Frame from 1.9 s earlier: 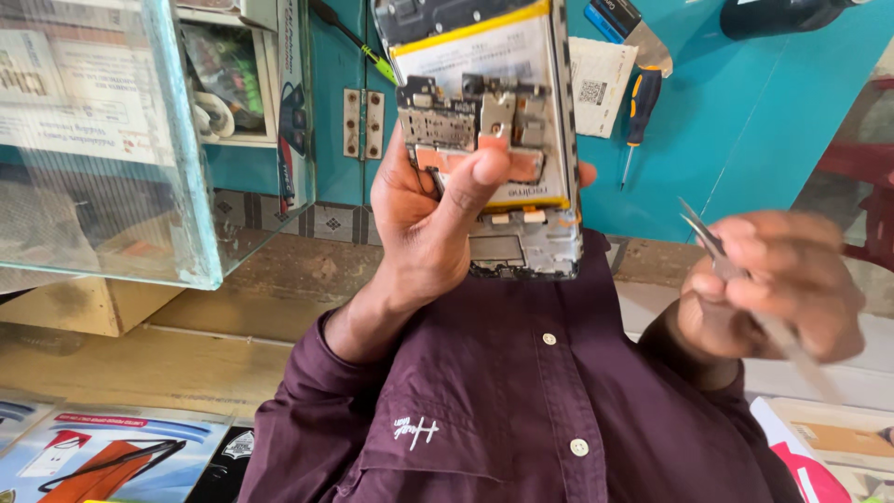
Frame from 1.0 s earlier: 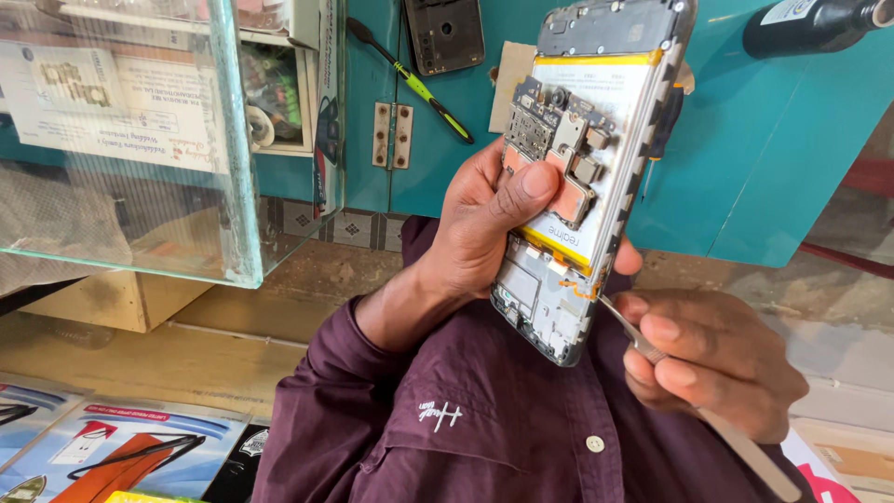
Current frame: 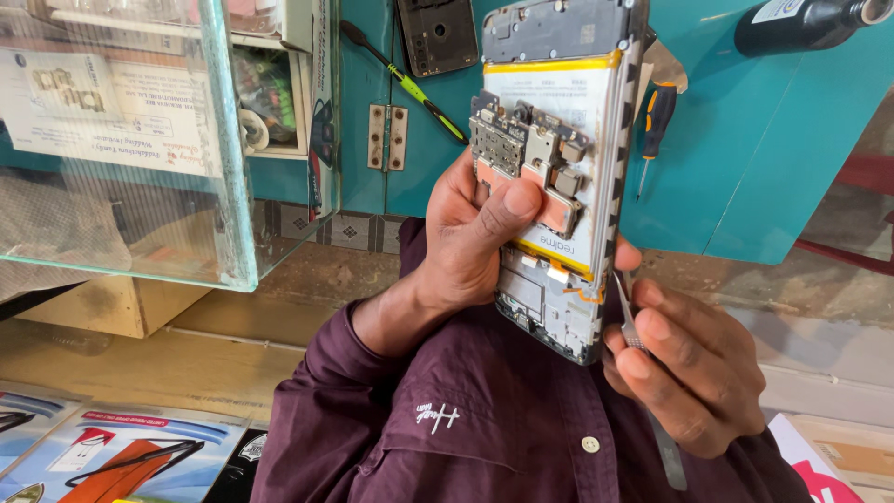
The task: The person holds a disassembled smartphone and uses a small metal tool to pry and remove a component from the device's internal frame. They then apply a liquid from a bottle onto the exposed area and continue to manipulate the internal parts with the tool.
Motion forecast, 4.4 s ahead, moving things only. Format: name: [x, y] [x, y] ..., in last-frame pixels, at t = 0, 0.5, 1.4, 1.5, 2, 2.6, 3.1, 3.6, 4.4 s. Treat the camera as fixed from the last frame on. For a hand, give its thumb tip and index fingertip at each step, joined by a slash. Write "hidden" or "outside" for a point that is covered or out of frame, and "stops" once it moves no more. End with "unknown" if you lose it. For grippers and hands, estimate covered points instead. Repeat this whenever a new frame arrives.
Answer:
disassembled smartphone with circuit board: [556, 170] [504, 180] [493, 95] [495, 101] [517, 103] [511, 122] [513, 133] [500, 145] [484, 154]
metal tweezers: [648, 377] [806, 372] [733, 95] [721, 109] [763, 92] stops
small orange flex cable: [583, 295] hidden hidden hidden hidden [576, 201] [614, 204] [609, 211] [596, 203]
left hand: [525, 183]/[572, 172] [511, 244]/[508, 170] [490, 88]/[498, 73] [489, 91]/[495, 74] [504, 96]/[521, 82] [504, 148]/[502, 111] [515, 166]/[505, 127] [505, 187]/[486, 140] [490, 194]/[458, 135]
right hand: [615, 333]/[641, 351] [669, 287]/[684, 250] [713, 120]/[733, 98] [710, 129]/[728, 108] [611, 168]/[642, 141] [585, 207]/[619, 192] [608, 205]/[645, 187] [600, 221]/[641, 201] [595, 212]/[620, 200]

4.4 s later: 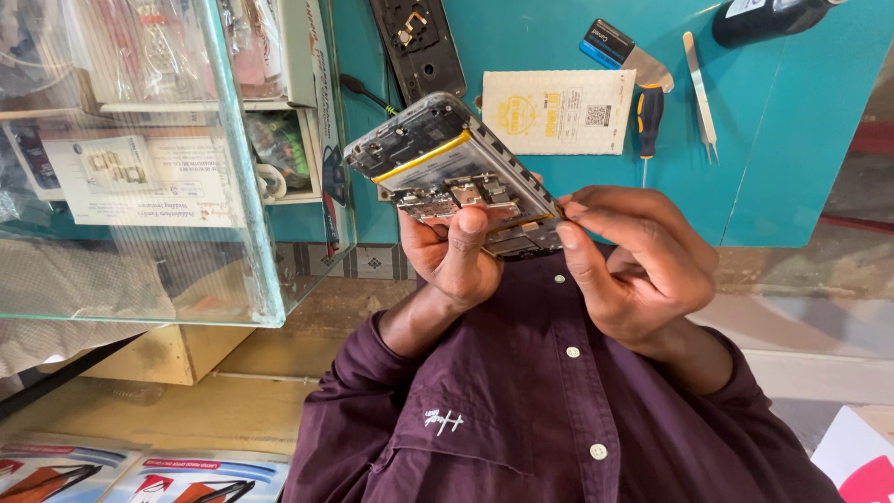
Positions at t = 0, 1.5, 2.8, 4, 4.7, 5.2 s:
disassembled smartphone with circuit board: [458, 182] [473, 180] [459, 145] [487, 146] [525, 137] [552, 158]
small orange flex cable: [560, 214] [571, 231] hidden [522, 18] stops
left hand: [468, 217]/[433, 168] [479, 219]/[457, 170] [452, 166]/[455, 142] [483, 143]/[486, 123] [501, 148]/[517, 117] [441, 137]/[531, 132]
right hand: [561, 222]/[581, 208] [578, 224]/[594, 218] [612, 116]/[620, 113] [540, 174]/[532, 151] [569, 185]/[573, 154] [611, 153]/[597, 129]

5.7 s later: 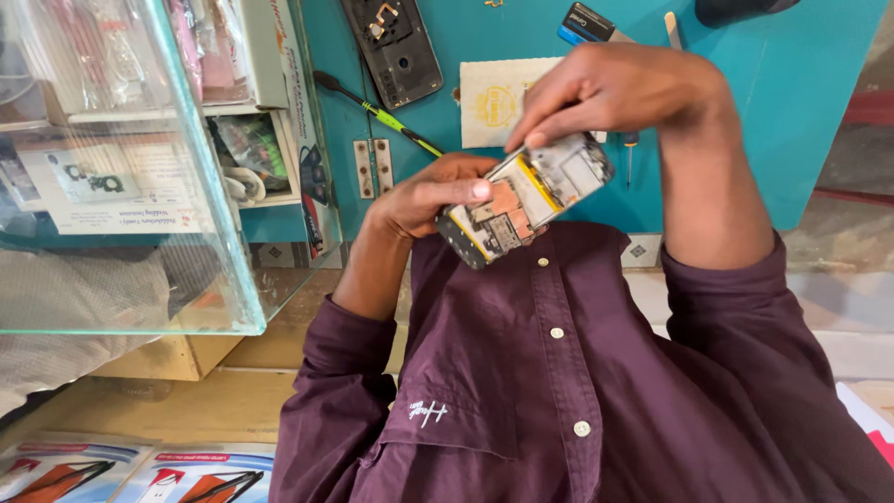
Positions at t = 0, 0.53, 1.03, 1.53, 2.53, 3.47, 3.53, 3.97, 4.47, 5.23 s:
disassembled smartphone with circuit board: [524, 198] [488, 170] [505, 149] [495, 168] [515, 234] [513, 238] [512, 239] [511, 237] [511, 231] [477, 218]
black bottle with label: [745, 8] [745, 8] hidden hidden [685, 94] [689, 134] [686, 133] [681, 133] [716, 126] [710, 19]
left hand: [485, 184]/[526, 182] [495, 186]/[504, 146] [504, 154]/[522, 125] [507, 185]/[510, 138] [528, 291]/[500, 238] [524, 305]/[489, 248] [524, 306]/[488, 249] [520, 303]/[484, 248] [522, 297]/[486, 242] [495, 245]/[488, 195]
right hand: [513, 157]/[490, 152] [636, 179]/[624, 193] [730, 28]/outside unknown

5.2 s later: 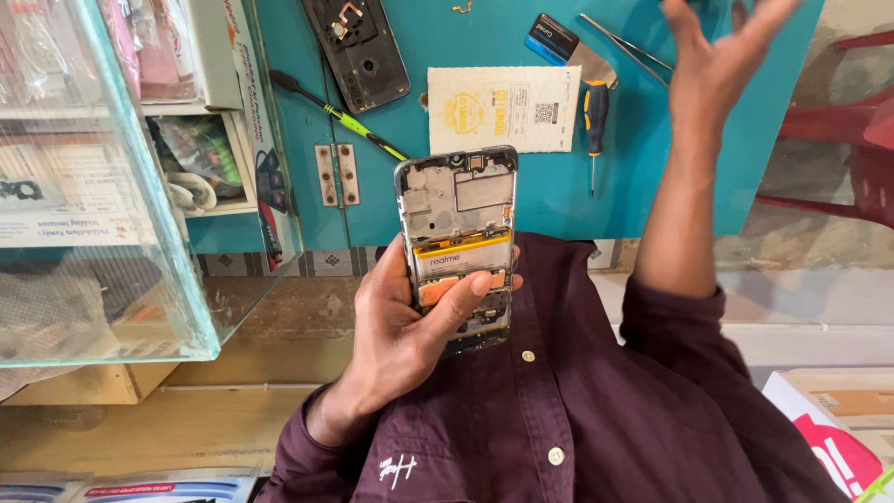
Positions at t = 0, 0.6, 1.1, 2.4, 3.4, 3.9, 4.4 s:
disassembled smartphone with circuit board: [460, 249] [463, 256] [463, 277] [459, 239] [462, 229] [461, 228] [472, 225]
metal tweezers: [627, 47] [670, 57] [663, 292] [656, 281] [545, 292] [532, 284] [530, 276]
black bottle with label: [691, 47] outside hidden hidden hidden hidden hidden
left hand: [480, 280]/[469, 223] [483, 287]/[474, 233] [476, 324]/[465, 272] [481, 290]/[448, 242] [485, 281]/[453, 245] [477, 272]/[472, 248] [495, 270]/[473, 240]

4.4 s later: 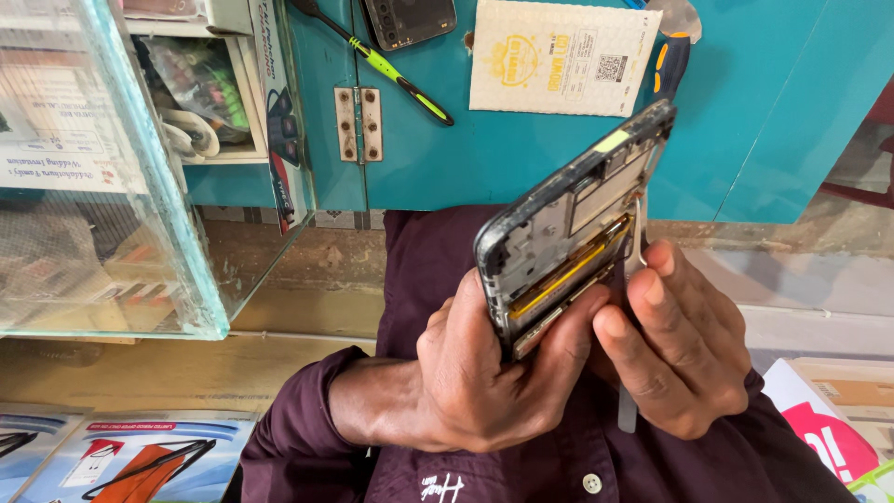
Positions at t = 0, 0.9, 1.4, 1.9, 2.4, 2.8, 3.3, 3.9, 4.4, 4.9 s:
disassembled smartphone with circuit board: [570, 238] [567, 247] [571, 244] [555, 240] [543, 232] [568, 229] [578, 223] [557, 213] [573, 217] [579, 228]
metal tweezers: [634, 307] [715, 318] [743, 291] [756, 294] [884, 70] [826, 26] [826, 26] [826, 26] outside [783, 330]
left hand: [591, 297]/[575, 261] [579, 298]/[568, 272] [595, 315]/[557, 244] [581, 305]/[548, 236] [573, 279]/[555, 211] [591, 278]/[578, 209] [590, 275]/[559, 224] [578, 263]/[545, 222] [595, 266]/[573, 213] [604, 281]/[584, 221]
right hand: [601, 288]/[606, 307] [670, 299]/[686, 302] [685, 281]/[722, 278] [729, 293]/[756, 288] [799, 88]/[851, 67] [765, 66]/[819, 36] [656, 201]/[674, 163] [827, 55]/[857, 39] [858, 115]/outside [706, 281]/[800, 292]

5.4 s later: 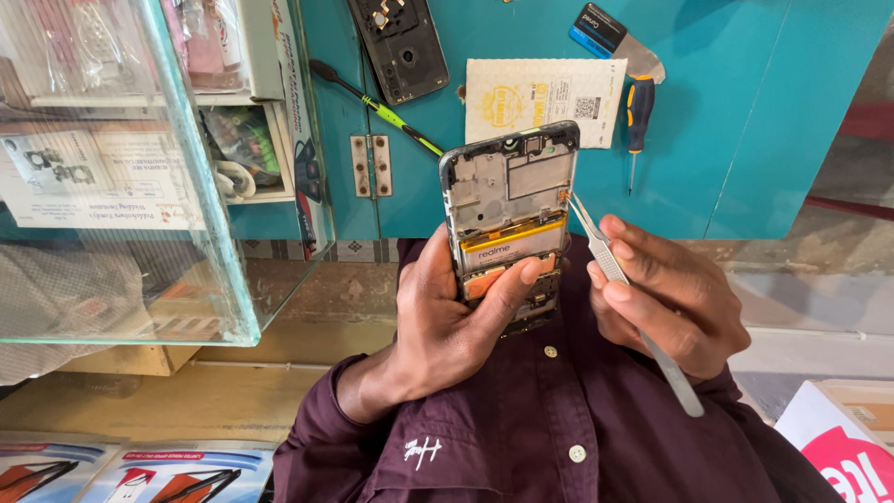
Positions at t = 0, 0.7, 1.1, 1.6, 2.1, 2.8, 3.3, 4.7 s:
disassembled smartphone with circuit board: [508, 229] [507, 230] [510, 229] [507, 229] [518, 236] [532, 266] stops
metal tweezers: [633, 300] [613, 284] [620, 284] [631, 289] [650, 314] [687, 341] [682, 339] [672, 350]
left hand: [531, 270]/[513, 223] [530, 267]/[514, 220] [532, 268]/[513, 217] [522, 264]/[515, 207] [527, 260]/[533, 198] [512, 285]/[551, 222] [515, 294]/[554, 235] [522, 301]/[543, 226]
right hand: [591, 263]/[621, 283] [577, 254]/[596, 273] [583, 253]/[604, 270] [589, 260]/[612, 274] [609, 286]/[639, 302] [633, 322]/[680, 319] [632, 322]/[682, 323] [622, 329]/[673, 342]

